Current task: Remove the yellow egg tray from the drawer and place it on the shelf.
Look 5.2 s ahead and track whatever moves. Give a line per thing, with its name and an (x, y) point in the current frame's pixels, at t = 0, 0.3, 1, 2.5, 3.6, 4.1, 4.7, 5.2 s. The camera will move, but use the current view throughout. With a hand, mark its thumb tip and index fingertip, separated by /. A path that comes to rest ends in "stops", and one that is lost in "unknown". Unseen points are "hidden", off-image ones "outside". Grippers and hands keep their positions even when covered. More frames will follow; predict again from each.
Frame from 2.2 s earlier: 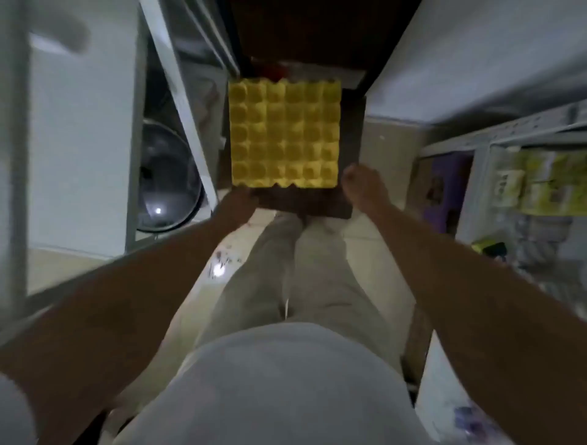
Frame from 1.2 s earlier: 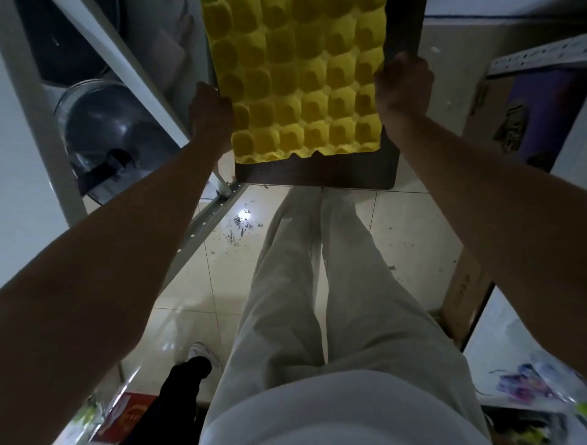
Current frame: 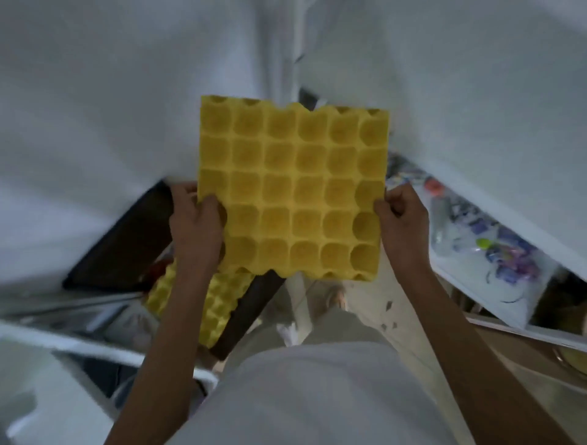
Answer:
yellow egg tray: (293, 188) (438, 173) (466, 111) (428, 8) hidden hidden hidden hidden
yellow egg tray: (209, 301) (209, 301) (209, 301) (209, 301) (209, 301) (209, 301) (185, 286) (183, 286)
left hand: (207, 197)/(202, 191) (344, 146)/(338, 137) (412, 73)/(399, 59) (401, 7)/outside (315, 427)/(279, 432) (249, 363)/(225, 368) (171, 315)/(173, 320) (164, 316)/(170, 316)
right hand: (379, 202)/(384, 208) (535, 204)/(537, 214) (539, 140)/(537, 139) (452, 25)/(501, 3) (321, 359)/(308, 323) (275, 311)/(272, 293) (239, 267)/(245, 264) (235, 264)/(240, 268)

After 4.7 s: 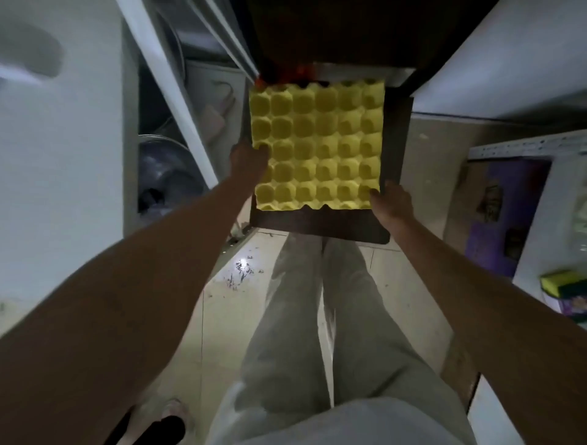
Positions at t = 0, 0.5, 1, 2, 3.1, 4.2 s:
yellow egg tray: (317, 146) (320, 149) (314, 146) (520, 365) outside outside
left hand: (264, 146)/(257, 150) (255, 134)/(257, 137) (250, 112)/(243, 121) outside outside outside
right hand: (373, 191)/(378, 192) (373, 180)/(369, 188) (365, 165)/(376, 171) outside outside outside

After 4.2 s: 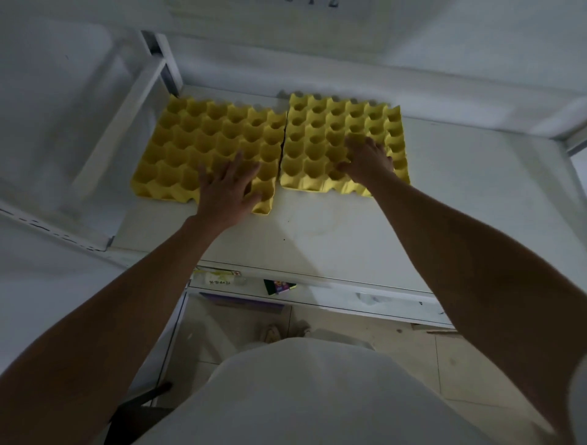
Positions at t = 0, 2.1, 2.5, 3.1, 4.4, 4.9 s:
left hand: (261, 195)/(255, 165) outside outside outside outside outside
right hand: (335, 165)/(347, 138) outside outside/(185, 438) outside outside outside

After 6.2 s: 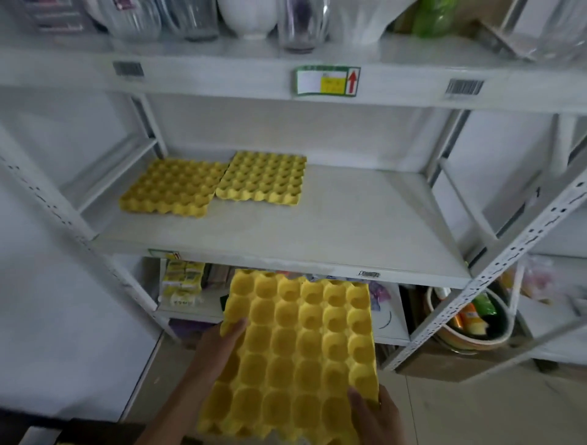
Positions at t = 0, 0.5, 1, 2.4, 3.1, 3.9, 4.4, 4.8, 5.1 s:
yellow egg tray: (295, 353) (255, 270) (248, 241) (243, 240) stops
left hand: (247, 315)/(245, 326) (210, 232)/(201, 244) (205, 221)/(201, 222) outside outside outside outside outside outside
right hand: (345, 383)/(351, 384) (291, 281)/(296, 290) (272, 245)/(285, 257) (200, 391)/(185, 358) outside outside/(124, 443) outside (114, 440)/(115, 442) (112, 434)/(114, 438)

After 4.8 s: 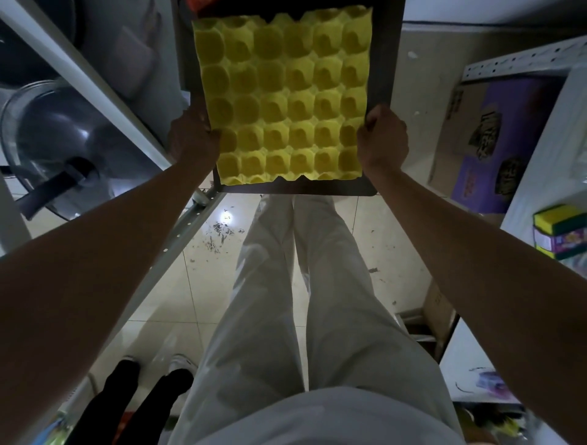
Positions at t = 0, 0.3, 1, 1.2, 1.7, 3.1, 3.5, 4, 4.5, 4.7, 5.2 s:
yellow egg tray: (286, 97) (288, 98) (367, 89) (527, 223) outside outside outside outside outside outside outside
left hand: (211, 129)/(205, 125) (201, 119)/(198, 117) (258, 93)/(256, 66) (445, 153)/(446, 105) outside outside outside outside outside outside outside
right hand: (374, 125)/(370, 123) (386, 127)/(379, 127) (447, 185)/(446, 179) (512, 340)/(516, 345) outside outside outside outside outside outside outside

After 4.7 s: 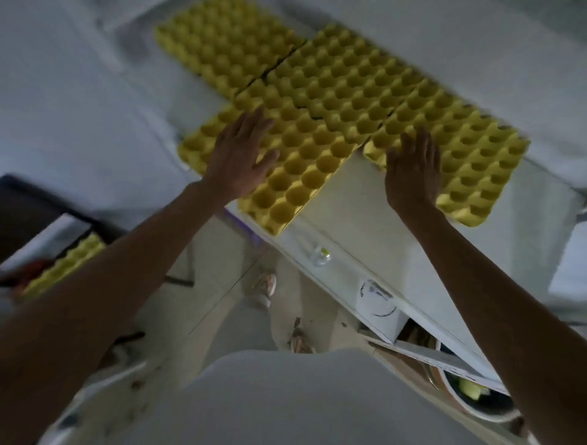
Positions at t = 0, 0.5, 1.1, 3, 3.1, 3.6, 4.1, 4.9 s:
yellow egg tray: (64, 266) (64, 266) (64, 266) (86, 271) (96, 269) (149, 292) (294, 375) (373, 242)
left hand: (276, 151)/(267, 122) (26, 411)/(4, 407) (17, 427)/outside (44, 276)/(42, 275) (56, 268)/(52, 266) (109, 250)/(106, 245) (255, 286)/(253, 289) (280, 183)/(291, 162)
right hand: (394, 148)/(409, 136) (93, 301)/(100, 275) (44, 348)/(73, 331) (130, 270)/(137, 270) (142, 274)/(147, 277) (191, 336)/(193, 337) outside (425, 302)/(413, 301)

